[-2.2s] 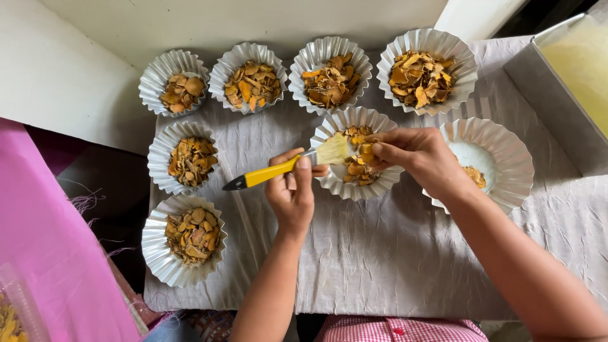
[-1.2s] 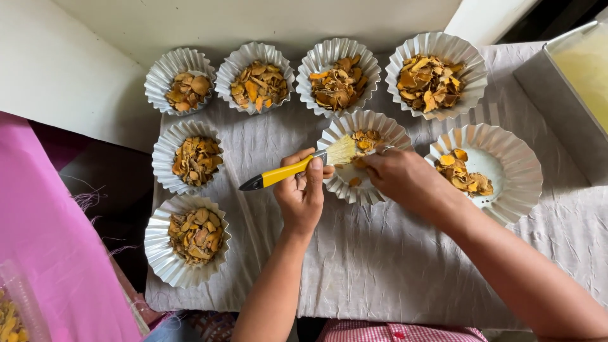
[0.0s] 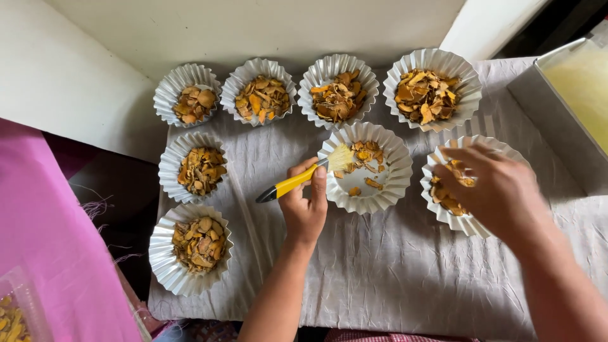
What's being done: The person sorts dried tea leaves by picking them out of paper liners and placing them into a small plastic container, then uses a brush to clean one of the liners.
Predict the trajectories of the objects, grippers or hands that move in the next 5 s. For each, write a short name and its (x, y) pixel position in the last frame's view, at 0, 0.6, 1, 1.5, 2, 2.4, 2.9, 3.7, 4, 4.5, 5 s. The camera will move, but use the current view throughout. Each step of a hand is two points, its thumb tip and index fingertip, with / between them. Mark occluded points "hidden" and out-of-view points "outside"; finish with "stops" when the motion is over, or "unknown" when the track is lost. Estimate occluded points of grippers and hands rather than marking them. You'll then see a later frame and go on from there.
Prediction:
yellow-handled brush: (304, 177) (291, 174) (297, 176) (312, 181) (314, 179) (299, 170) (282, 174) (281, 175) (283, 177) (304, 181) (295, 176)
fluted metal tin: (365, 167) (365, 161) (364, 162) (364, 162) (364, 162) (356, 176) (353, 176) (358, 175) stops
left hand: (320, 173)/(316, 161) (309, 168)/(302, 152) (315, 172)/(309, 157) (326, 176)/(324, 163) (329, 175)/(330, 159) (312, 168)/(314, 156) (287, 173)/(292, 162) (289, 174)/(292, 163) (290, 176)/(291, 163) (313, 178)/(321, 168) (306, 175)/(312, 164)
right hand: (433, 174)/(436, 152) (339, 176)/(343, 155) (365, 162)/(363, 153) (370, 158)/(363, 152) (465, 172)/(465, 154) (365, 198)/(368, 177) (337, 198)/(342, 167) (357, 189)/(359, 179) (362, 185)/(363, 184) (372, 160)/(368, 152) (435, 169)/(428, 152)

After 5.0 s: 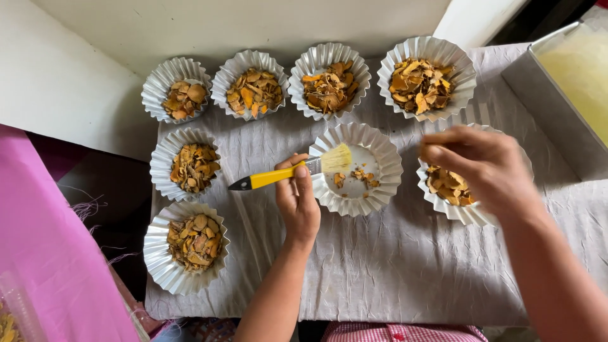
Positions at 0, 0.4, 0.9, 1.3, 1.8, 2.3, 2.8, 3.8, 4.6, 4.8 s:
yellow-handled brush: (290, 172) (301, 169) (298, 170) (296, 171) (297, 171) (292, 178) (336, 176) (291, 169) (284, 170) (295, 172)
fluted metal tin: (355, 169) (355, 169) (358, 170) (365, 168) (365, 166) stops
left hand: (301, 170)/(307, 159) (313, 168)/(317, 157) (311, 169)/(310, 154) (309, 168)/(304, 152) (309, 167)/(305, 152) (306, 175)/(312, 163) (356, 178)/(355, 171) (304, 164)/(300, 150) (298, 165)/(293, 151) (306, 169)/(308, 156)
right hand: (432, 161)/(424, 144) (437, 168)/(439, 148) (365, 180)/(359, 174) (351, 190)/(349, 179) (357, 186)/(356, 185) (395, 164)/(390, 158) (441, 168)/(436, 156) (350, 177)/(349, 169) (339, 172)/(342, 172) (356, 157)/(354, 153)

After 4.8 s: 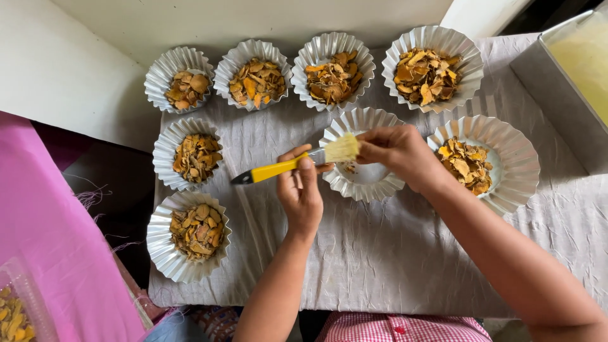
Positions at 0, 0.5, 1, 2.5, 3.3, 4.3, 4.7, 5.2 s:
yellow-handled brush: (295, 163) (297, 160) (285, 159) (290, 163) (170, 189) (180, 209) stops
fluted metal tin: (365, 154) (365, 154) (365, 154) (365, 154) (365, 154) (371, 158) (333, 161) (331, 161)
bunch of dried orange-brown slices: hidden (454, 169) (454, 169) (454, 169) (467, 165) (469, 173) stops
left hand: (305, 160)/(308, 147) (310, 158)/(312, 147) (298, 153)/(295, 140) (302, 161)/(306, 149) (181, 190)/(172, 202) (355, 204)/(345, 189) (340, 212)/(320, 194) (449, 210)/(474, 191)
right hand: (356, 149)/(354, 145) (465, 161)/(463, 154) (355, 175)/(356, 173) (449, 157)/(446, 147) (445, 200)/(440, 185) (495, 232)/(500, 196) outside outside

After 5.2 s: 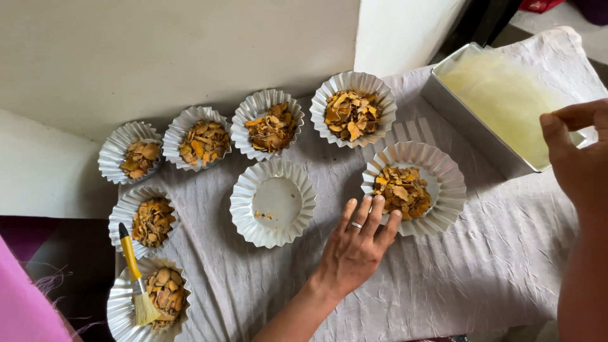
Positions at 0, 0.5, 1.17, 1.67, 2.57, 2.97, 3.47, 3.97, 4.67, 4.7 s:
large fluted metal tin: (414, 189) (392, 189) stops
small clear plastic bag: hidden hidden (550, 101) (555, 85) (407, 247) (391, 258) (396, 292) (390, 294) (374, 283) (374, 283)
bunch of dried orange-brown slices: (402, 192) (381, 193) stops
left hand: (383, 232)/(397, 212) (364, 225)/(369, 215) (366, 230)/(370, 216) (388, 242)/(374, 216) (406, 299)/(392, 223) (372, 307)/(374, 263) (369, 318)/(380, 285) (363, 313)/(376, 291) (368, 308)/(367, 302) (369, 308)/(367, 302)
right hand: (550, 116)/(557, 118) (541, 116)/(546, 116) (539, 110)/(552, 112) (576, 131)/(569, 140) (381, 300)/(418, 198) (371, 292)/(397, 225) (382, 329)/(394, 244) (378, 334)/(386, 243) (368, 314)/(368, 251) (368, 315)/(367, 253)

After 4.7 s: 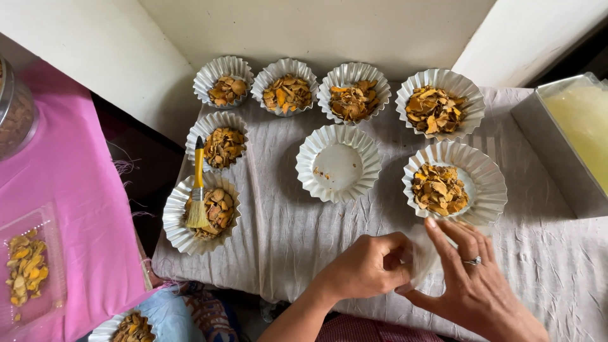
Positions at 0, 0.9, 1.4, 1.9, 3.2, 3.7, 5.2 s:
large fluted metal tin: (455, 185) (455, 185) (455, 185) (455, 185) (454, 182) (423, 180) (406, 178)
small clear plastic bag: (425, 255) (451, 251) (435, 244) (416, 241) (518, 236) (515, 207) (451, 177)
bunch of dried orange-brown slices: (439, 189) (439, 189) (439, 189) (439, 189) (438, 187) (408, 185) (399, 178)
left hand: (415, 273)/(414, 268) (421, 261)/(428, 253) (412, 270)/(436, 239) (413, 245)/(426, 240) (428, 224)/(428, 206) (390, 208)/(393, 202) (384, 180)/(397, 176)
right hand: (400, 288)/(431, 223) (439, 274)/(455, 302) (401, 308)/(426, 253) (399, 266)/(420, 211) (484, 264)/(538, 205) (480, 243)/(537, 172) (434, 202)/(447, 146)

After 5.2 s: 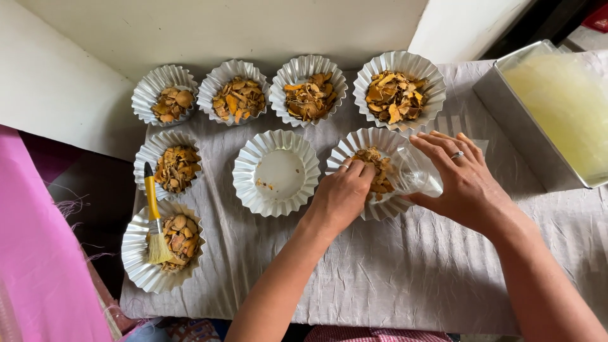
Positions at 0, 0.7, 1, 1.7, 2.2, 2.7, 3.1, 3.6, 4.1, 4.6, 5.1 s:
small clear plastic bag: (420, 171) (412, 165) (414, 166) (457, 158) (446, 173) (425, 170) (409, 170) (419, 171) (477, 169) (459, 174) (434, 177)
bunch of dried orange-brown slices: (372, 171) (380, 155) (404, 155) (452, 165) (449, 177) (442, 179) (431, 177) (417, 174) (466, 170) (463, 179) hidden
left hand: (354, 179)/(367, 174) (396, 160)/(388, 136) (393, 164)/(400, 138) (376, 183)/(372, 153) (357, 179)/(374, 160) (377, 178)/(373, 154) (397, 187)/(397, 152) (394, 176)/(409, 155) (386, 200)/(384, 153) (377, 192)/(374, 160) (368, 179)/(376, 163)
right hand: (406, 199)/(412, 140) (392, 194)/(408, 131) (390, 194)/(412, 130) (433, 192)/(475, 119) (424, 206)/(452, 136) (411, 201)/(429, 132) (394, 202)/(406, 135) (404, 206)/(422, 134) (443, 198)/(493, 128) (438, 211)/(472, 137) (419, 205)/(444, 143)

